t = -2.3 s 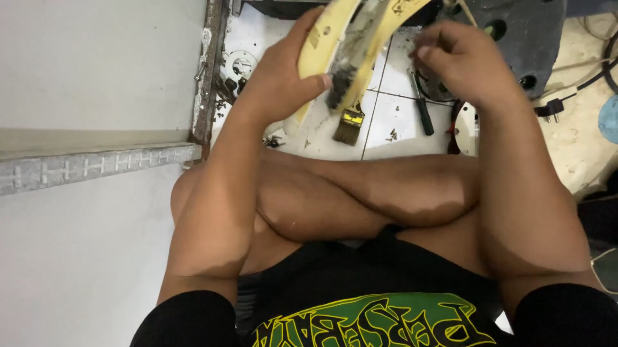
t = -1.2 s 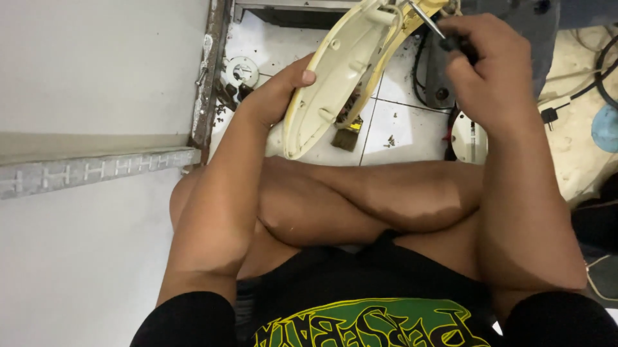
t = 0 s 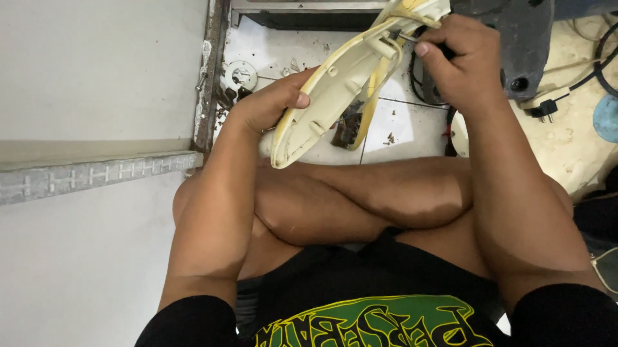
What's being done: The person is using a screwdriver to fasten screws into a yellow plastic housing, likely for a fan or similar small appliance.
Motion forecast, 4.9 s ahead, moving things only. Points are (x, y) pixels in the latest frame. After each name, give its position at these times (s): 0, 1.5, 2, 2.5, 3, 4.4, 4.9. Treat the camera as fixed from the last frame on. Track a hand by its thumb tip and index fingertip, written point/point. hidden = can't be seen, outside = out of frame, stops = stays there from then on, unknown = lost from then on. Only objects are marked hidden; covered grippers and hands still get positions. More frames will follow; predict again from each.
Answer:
yellow plastic housing shell with cream interior: (336, 89) (341, 79) (341, 78) (343, 79) (346, 80) (331, 82) (333, 90)
yellow plastic housing half with switch and wires: (372, 96) (368, 88) (374, 83) (378, 79) (365, 79) (352, 76) (352, 76)
black-handled screwdriver: (427, 43) (422, 52) (413, 41) (404, 43) (377, 64) (371, 44) (367, 47)
left hand: (304, 108)/(333, 73) (294, 119)/(333, 69) (306, 115)/(333, 64) (310, 109)/(338, 66) (352, 103)/(357, 43) (326, 42)/(333, 17) (331, 44)/(334, 22)
right hand: (418, 49)/(422, 44) (410, 60)/(414, 39) (417, 37)/(434, 63) (416, 36)/(427, 66) (384, 55)/(395, 74) (378, 50)/(377, 39) (369, 49)/(374, 41)

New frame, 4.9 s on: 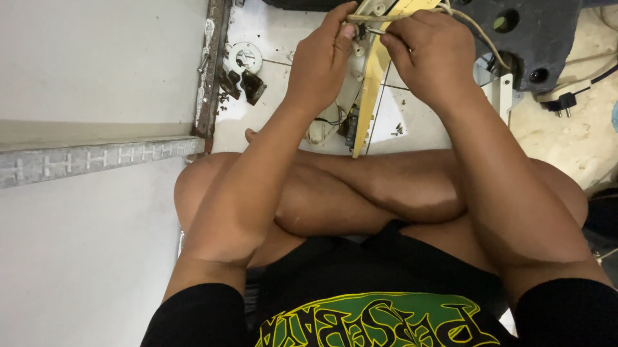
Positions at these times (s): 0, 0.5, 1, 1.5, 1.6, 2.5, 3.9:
black-handled screwdriver: (386, 35) (376, 53) (395, 45) (397, 52) (393, 56) (384, 59) (398, 89)
left hand: (349, 30)/(352, 6) (345, 33)/(352, 13) (348, 36)/(354, 18) (348, 37)/(355, 18) (350, 38)/(355, 17) (345, 59)/(357, 23) (354, 39)/(353, 25)
right hand: (388, 37)/(393, 29) (373, 58)/(380, 51) (397, 49)/(397, 40) (398, 58)/(393, 42) (393, 60)/(388, 46) (387, 65)/(385, 54) (411, 104)/(416, 99)

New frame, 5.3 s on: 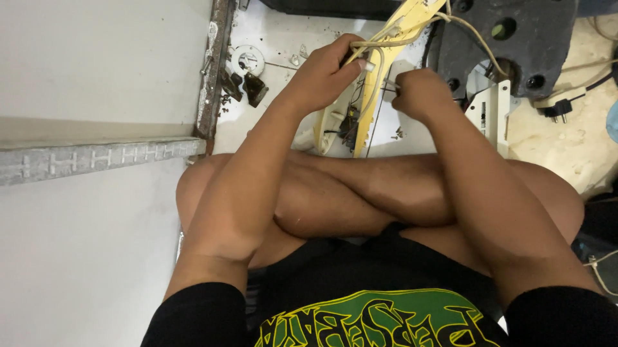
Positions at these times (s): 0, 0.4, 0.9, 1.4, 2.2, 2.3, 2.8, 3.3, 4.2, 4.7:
yellow plastic housing shell with cream interior: (350, 87) (348, 90) (345, 88) (341, 87) (343, 90) (343, 90) (352, 67) stops
black-handled screwdriver: (396, 91) (448, 54) (385, 67) (385, 68) (392, 65) (393, 65) (390, 64) (386, 65) (390, 62) (403, 75)
left hand: (360, 66)/(364, 51) (349, 77)/(367, 44) (352, 63)/(361, 49) (355, 66)/(364, 52) (354, 65)/(362, 54) (355, 65)/(363, 54) (347, 85)/(363, 47) (348, 84)/(361, 48) (347, 81)/(360, 43) (343, 78)/(354, 40)
right hand: (402, 104)/(403, 93) (430, 71)/(430, 57) (369, 67)/(371, 60) (365, 63)/(368, 57) (368, 64)/(370, 56) (370, 64)/(370, 56) (367, 64)/(367, 58) (366, 65)/(368, 57) (364, 61)/(366, 52) (413, 92)/(398, 60)

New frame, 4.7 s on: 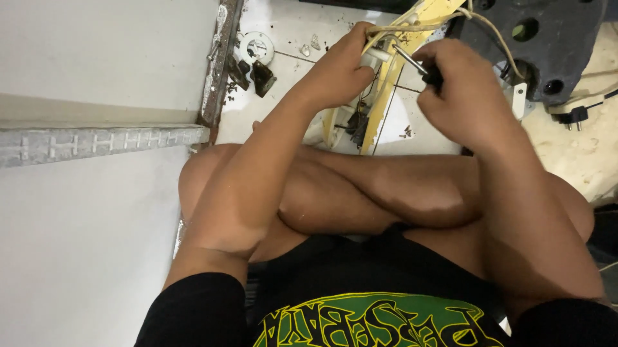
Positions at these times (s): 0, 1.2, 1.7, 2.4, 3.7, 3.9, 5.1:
left hand: (360, 72)/(375, 33) (361, 71)/(379, 32) (363, 74)/(378, 36) (359, 75)/(373, 35) (367, 80)/(377, 38) stops
right hand: (434, 91)/(423, 57) (430, 87)/(417, 60) (429, 70)/(436, 42) (415, 88)/(438, 48) (427, 87)/(436, 51) (433, 74)/(437, 54) (428, 83)/(437, 61)

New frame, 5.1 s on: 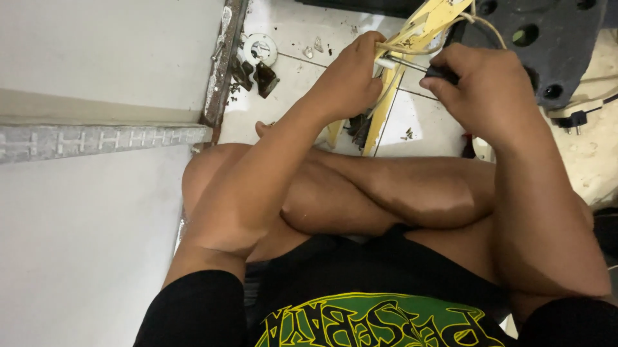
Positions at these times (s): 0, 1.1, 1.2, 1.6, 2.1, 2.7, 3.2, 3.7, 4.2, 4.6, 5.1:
yellow plastic housing shell with cream interior: (379, 64) (382, 66) (382, 66) (380, 56) (386, 52) (383, 52) (383, 50) (378, 54) (365, 53) (368, 53) (391, 57)
yellow plastic housing half with switch and wires: (397, 69) (397, 69) (397, 69) (397, 69) (397, 69) (397, 69) (397, 69) (397, 69) (397, 69) (397, 69) (421, 52)
black-handled screwdriver: (429, 70) (427, 84) (427, 86) (433, 85) (434, 100) (430, 105) (455, 63) (440, 124) (439, 122) (423, 124) (423, 124)
left hand: (372, 83)/(380, 41) (373, 89)/(384, 49) (373, 90)/(383, 50) (372, 71)/(380, 24) (378, 66)/(383, 24) (375, 66)/(379, 22) (377, 66)/(380, 18) (375, 74)/(379, 22) (366, 69)/(376, 22) (374, 64)/(376, 11) (402, 66)/(411, 19)
right hand: (431, 84)/(439, 63) (431, 81)/(424, 88) (432, 79)/(425, 87) (437, 82)/(436, 95) (441, 106)/(445, 103) (442, 114)/(434, 107) (454, 65)/outside (439, 118)/(439, 72) (437, 105)/(435, 86) (446, 56)/(462, 46) (402, 58)/(441, 17)

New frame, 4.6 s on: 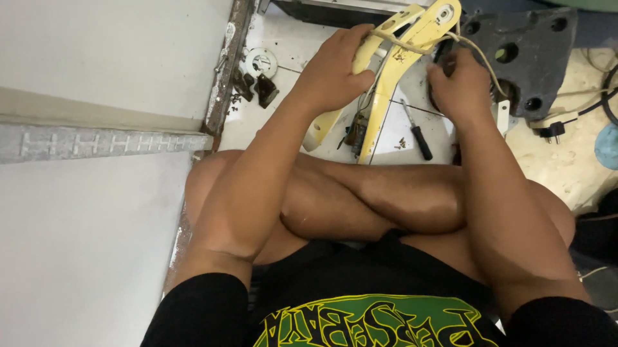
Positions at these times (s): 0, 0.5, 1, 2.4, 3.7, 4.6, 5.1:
yellow plastic housing shell with cream interior: (361, 66) (382, 69) (360, 88) (416, 71) (451, 65) (432, 63) (411, 68)
yellow plastic housing half with switch and wires: (395, 66) (408, 64) (442, 62) (477, 27) (465, 66) (479, 39) (479, 42)
left hand: (367, 76)/(368, 27) (393, 78)/(401, 35) (387, 63)/(395, 18) (436, 66)/(412, 16) (450, 77)/(450, 22) (442, 101)/(426, 20) (419, 89)/(419, 24)
right hand: (434, 69)/(448, 60) (392, 70)/(428, 33) (422, 83)/(449, 34) (440, 90)/(472, 21) (467, 82)/(464, 33) (462, 67)/(455, 26) (446, 79)/(461, 26)

